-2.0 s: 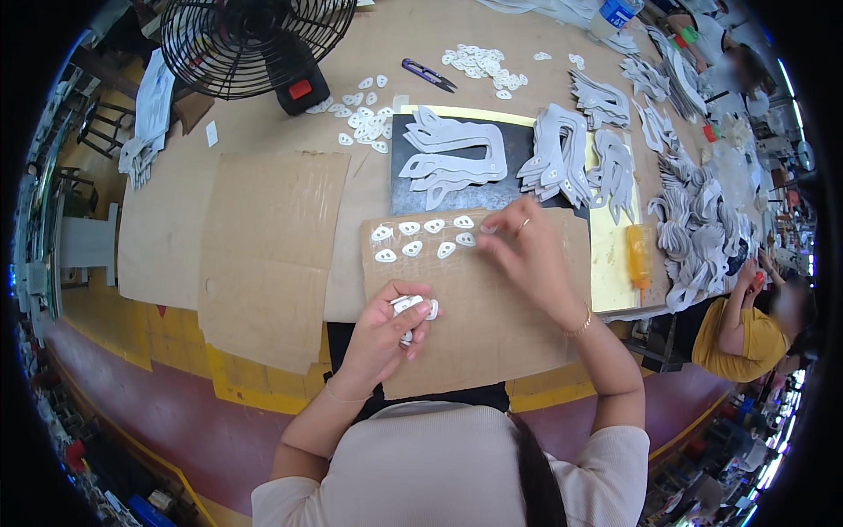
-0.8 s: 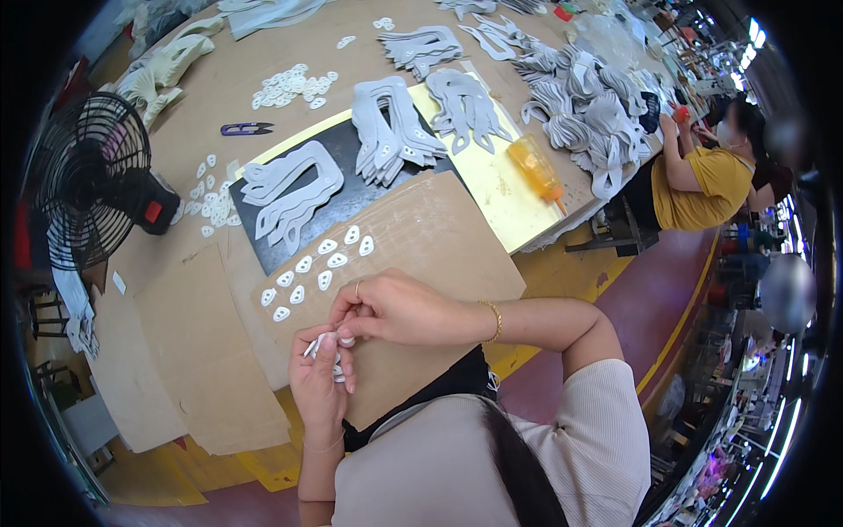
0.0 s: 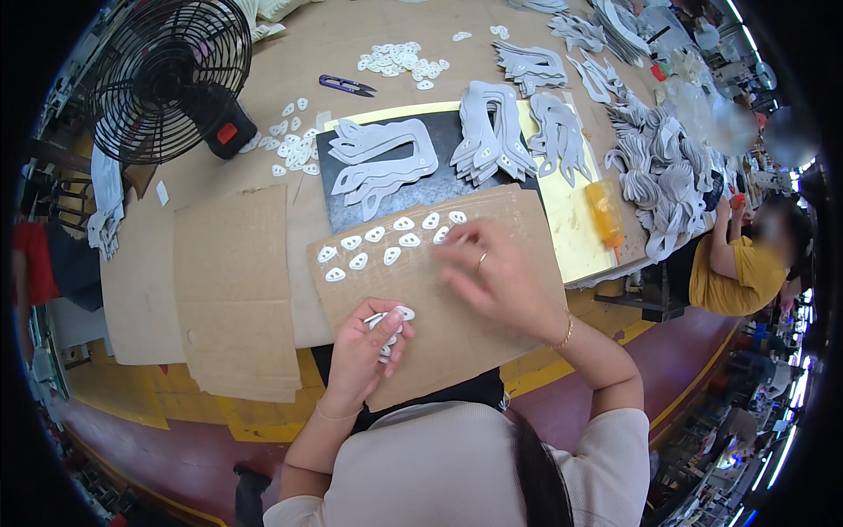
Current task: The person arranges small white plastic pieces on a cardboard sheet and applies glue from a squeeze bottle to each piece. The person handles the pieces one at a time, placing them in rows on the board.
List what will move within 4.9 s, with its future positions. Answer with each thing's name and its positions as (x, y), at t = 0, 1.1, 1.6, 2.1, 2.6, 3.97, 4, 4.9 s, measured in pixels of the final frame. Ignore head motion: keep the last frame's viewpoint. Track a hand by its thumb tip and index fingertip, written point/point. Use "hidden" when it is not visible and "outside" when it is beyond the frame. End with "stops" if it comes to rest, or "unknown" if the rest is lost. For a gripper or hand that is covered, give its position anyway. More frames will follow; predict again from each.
handful of white plastic pieces: (387, 332) (411, 347) (408, 341) (406, 334) (400, 337) (404, 328) stops
left hand: (392, 309)/(403, 311) (419, 320)/(435, 320) (413, 312)/(425, 317) (413, 310)/(426, 303) (403, 309)/(409, 305) (409, 314)/(414, 313) (410, 314)/(415, 313) (416, 321)/(409, 317)
right hand: (449, 277)/(439, 254) (427, 321)/(417, 304) (490, 213)/(494, 210) (465, 266)/(467, 254) (494, 234)/(497, 227) (515, 204)/(523, 188) (509, 208)/(518, 190) (522, 233)/(519, 219)

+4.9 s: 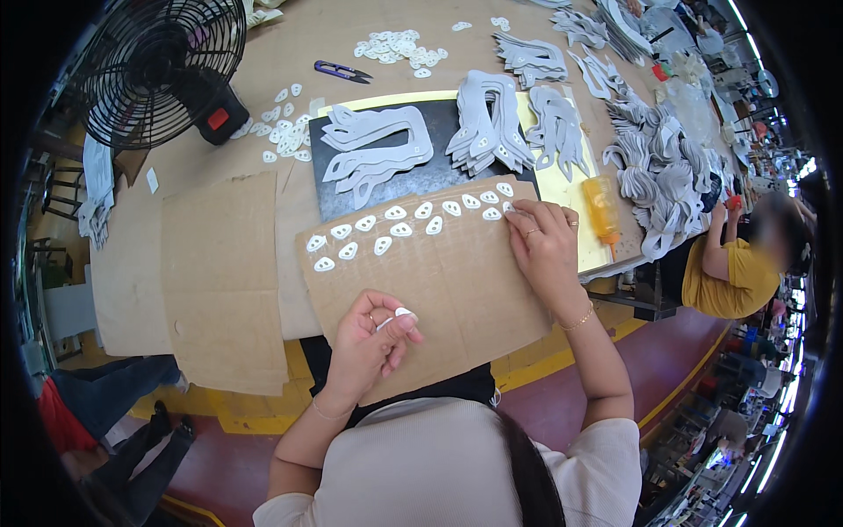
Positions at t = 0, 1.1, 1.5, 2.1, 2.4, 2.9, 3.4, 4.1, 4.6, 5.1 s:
handful of white plastic pieces: (394, 320) (385, 333) (397, 340) (401, 315) (402, 315) (391, 325) (362, 338) (346, 347) (345, 329) (323, 332)
white two-hole plastic piece: hidden hidden (418, 294) (473, 232) stops
white two-hole plastic piece: hidden hidden hidden (421, 305) (425, 309) (423, 315) (411, 247) (389, 258) (374, 267) (374, 267)
white two-hole plastic piece: hidden hidden hidden hidden hidden hidden hidden hidden (334, 351) (317, 362)
left hand: (408, 314)/(400, 310) (383, 305)/(402, 290) (403, 310)/(404, 297) (416, 307)/(424, 308) (413, 311)/(422, 309) (423, 322)/(425, 307) (361, 316)/(365, 292) (336, 318)/(353, 296) (324, 311)/(353, 286) (307, 322)/(325, 292)
right hand: (518, 226)/(515, 212) (450, 234)/(455, 220) (435, 284)/(432, 283) (475, 239)/(480, 236) (475, 220)/(485, 216) (431, 312)/(428, 306) (441, 266)/(419, 246) (392, 282)/(381, 265) (374, 339)/(359, 313) (368, 307)/(362, 289)

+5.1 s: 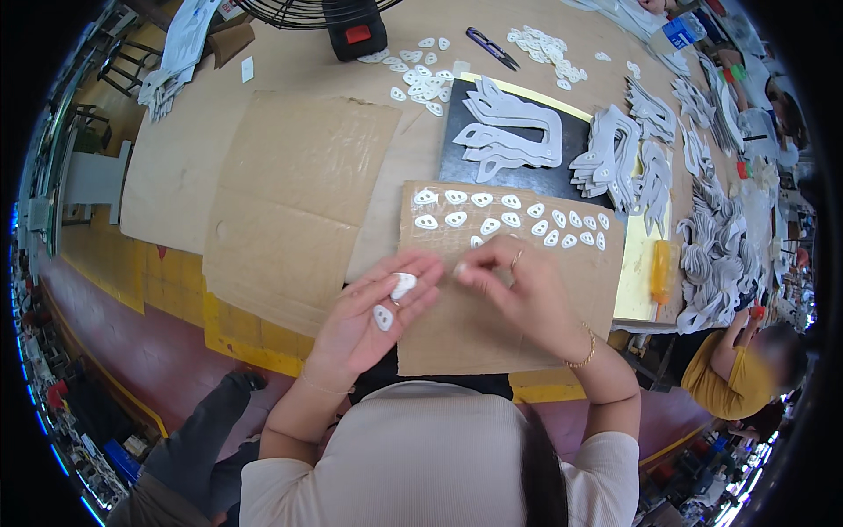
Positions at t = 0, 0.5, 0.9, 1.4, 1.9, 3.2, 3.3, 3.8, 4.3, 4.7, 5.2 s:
white two-hole plastic piece: (461, 269) (446, 247) stops
white two-hole plastic piece: hidden (400, 278) (420, 258) (420, 249) stops
white two-hole plastic piece: hidden hidden hidden (419, 312) (470, 249) (465, 259) stops
white two-hole plastic piece: hidden hidden hidden hidden (407, 304) (442, 270) stops
white two-hole plastic piece: (382, 316) hidden hidden hidden hidden (387, 310) (401, 314) (501, 274) (499, 264) stops
handful of white plastic pieces: (424, 82) (424, 82) (424, 82) (424, 82) (424, 82) (424, 82) (424, 82) (424, 82) (439, 85) (438, 95) (432, 94)
left hand: (390, 272)/(415, 249) (400, 283)/(403, 256) (393, 290)/(388, 257) (416, 310)/(410, 274) (409, 301)/(404, 271) (341, 247)/(393, 233) (348, 247)/(408, 232) (354, 185)/(362, 166) (433, 78)/(442, 48) (444, 84)/(450, 64) (440, 93)/(433, 79)
right hand: (463, 280)/(462, 261) (436, 267)/(440, 252) (431, 259)/(445, 249) (435, 320)/(427, 302) (482, 258)/(478, 241) (436, 321)/(426, 292) (422, 327)/(413, 301) (504, 283)/(507, 273) (509, 270)/(518, 259) (512, 282)/(519, 275) (507, 295)/(513, 291)

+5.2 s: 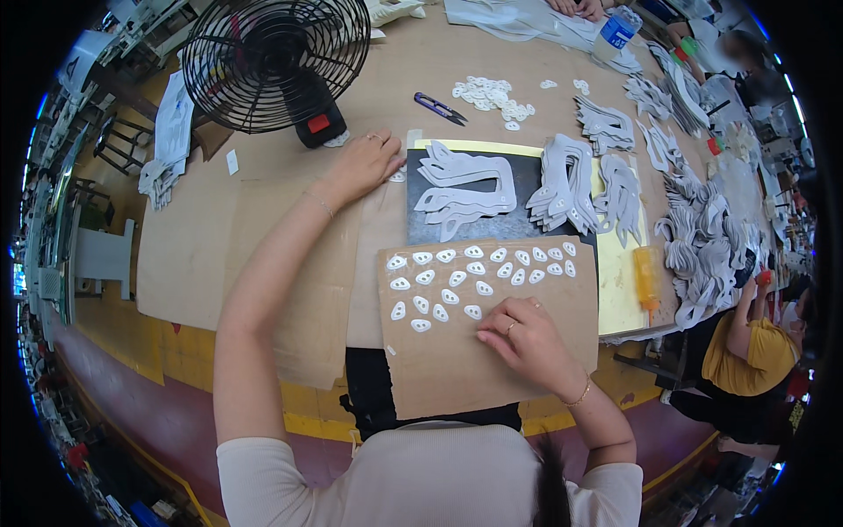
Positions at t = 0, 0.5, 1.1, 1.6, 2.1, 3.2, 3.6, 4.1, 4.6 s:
handful of white plastic pieces: (393, 165) (364, 138) (431, 298) (441, 322) (396, 342) (428, 360) (345, 345) hidden hidden
left hand: (400, 163)/(392, 150) (371, 116)/(372, 128) (426, 263)/(458, 266) (436, 278)/(475, 282) (399, 319)/(426, 303) (426, 334)/(452, 334) (342, 318)/(364, 317) (318, 266)/(334, 262) (352, 254)/(356, 230)
right hand: (484, 336)/(489, 332) (493, 329)/(497, 323) (464, 297)/(457, 277) (456, 317)/(458, 302) (501, 313)/(514, 308) (516, 285)/(528, 275) (360, 161)/(340, 151) (360, 163)/(339, 155) (375, 179)/(359, 177)

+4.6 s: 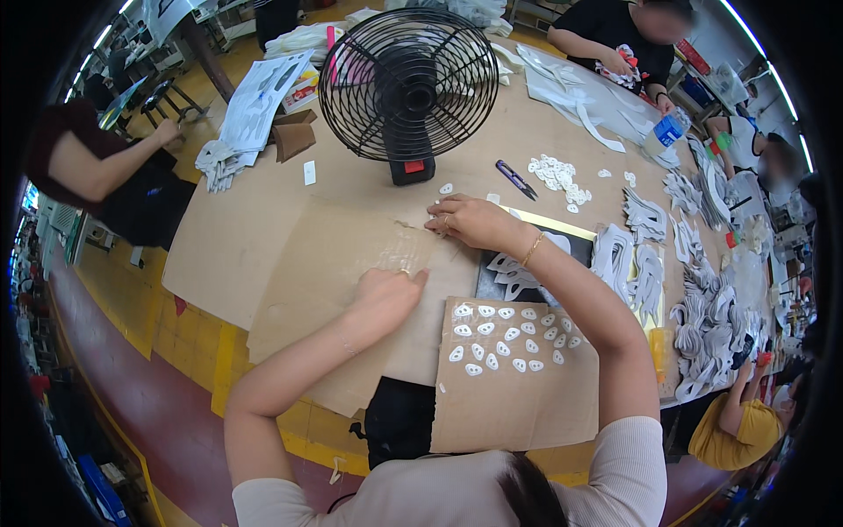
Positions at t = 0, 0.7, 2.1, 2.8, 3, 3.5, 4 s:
handful of white plastic pieces: hidden (409, 280) (399, 307) (404, 304) (404, 299) (404, 320) (391, 328)
left hand: (412, 293)/(419, 272) (393, 248)/(418, 249) (393, 288)/(411, 277) (393, 286)/(413, 273) (390, 281)/(409, 270) (397, 294)/(413, 291) (385, 302)/(401, 300)
right hand: (445, 229)/(430, 224) (430, 248)/(424, 241) (427, 242)/(421, 233) (435, 232)/(427, 226) (410, 285)/(401, 280) (416, 250)/(400, 223) (424, 277)/(417, 267)

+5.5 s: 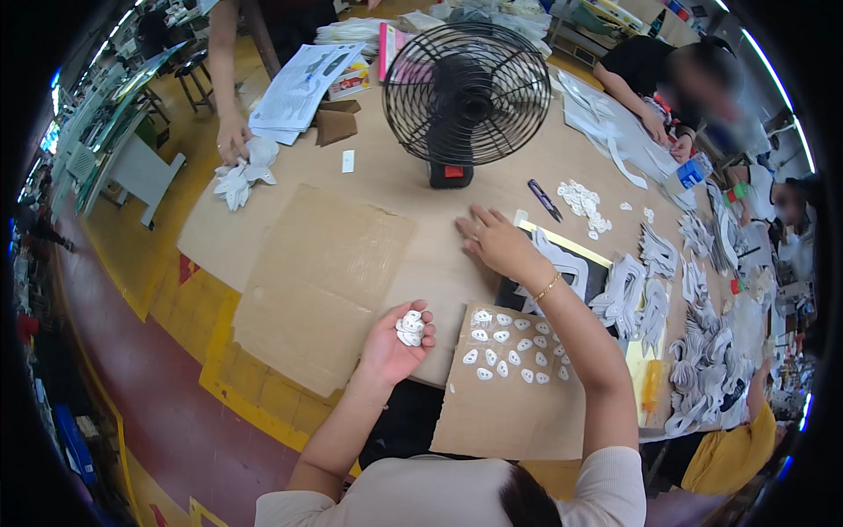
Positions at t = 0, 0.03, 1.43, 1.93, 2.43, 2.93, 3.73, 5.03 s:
handful of white plastic pieces: (410, 328) (409, 329) (427, 294) (432, 292) (412, 283) (441, 299) (424, 310) (420, 324)
left hand: (405, 304)/(419, 305) (405, 304)/(419, 305) (423, 272)/(436, 267) (431, 280)/(435, 269) (417, 273)/(414, 259) (431, 271)/(456, 273) (418, 282)/(439, 280) (410, 296)/(433, 287)
right hand: (476, 235)/(469, 217) (473, 241)/(467, 221) (449, 250)/(438, 234) (469, 287)/(456, 269) (486, 287)/(472, 260) (476, 279)/(467, 259) (505, 228)/(503, 221) (475, 245)/(472, 235)

